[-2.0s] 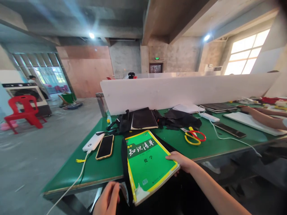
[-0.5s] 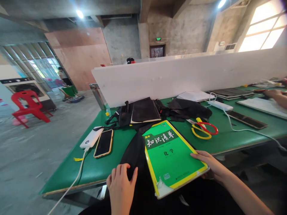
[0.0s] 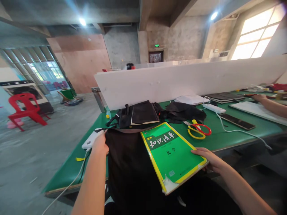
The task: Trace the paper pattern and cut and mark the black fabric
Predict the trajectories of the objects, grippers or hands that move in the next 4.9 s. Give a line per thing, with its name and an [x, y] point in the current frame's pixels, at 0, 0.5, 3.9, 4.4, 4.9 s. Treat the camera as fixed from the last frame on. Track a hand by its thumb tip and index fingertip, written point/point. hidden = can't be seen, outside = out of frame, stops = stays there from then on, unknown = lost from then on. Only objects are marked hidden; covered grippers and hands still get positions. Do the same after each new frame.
green chemistry textbook: [171, 154] hidden [170, 154] [172, 163] [160, 165]
large black fabric: [143, 180] [144, 183] hidden hidden outside

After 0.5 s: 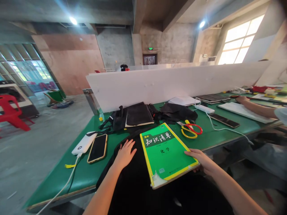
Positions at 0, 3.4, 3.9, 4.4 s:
green chemistry textbook: hidden [164, 153] [166, 162] [155, 165]
large black fabric: [139, 185] hidden hidden outside

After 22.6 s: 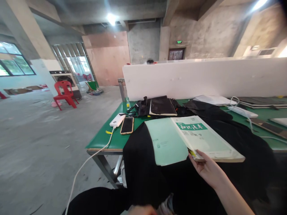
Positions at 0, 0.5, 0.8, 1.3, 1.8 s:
green chemistry textbook: [188, 141] [190, 142] [190, 143] [191, 145] [198, 150]
large black fabric: hidden [183, 181] [188, 181] [199, 182] [145, 157]
right hand: [196, 151]/[195, 146] [200, 153]/[201, 150] [201, 155]/[202, 152] [207, 155]/[210, 153] [213, 158]/[216, 159]

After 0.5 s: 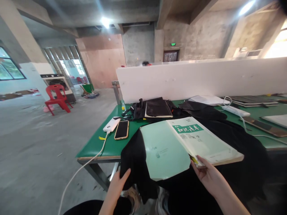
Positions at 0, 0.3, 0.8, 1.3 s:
green chemistry textbook: [186, 146] [186, 147] [187, 149] [194, 153]
large black fabric: [179, 188] [185, 188] [196, 188] [140, 163]
right hand: [196, 157]/[197, 153] [197, 159]/[198, 155] [203, 158]/[206, 156] [209, 162]/[212, 162]

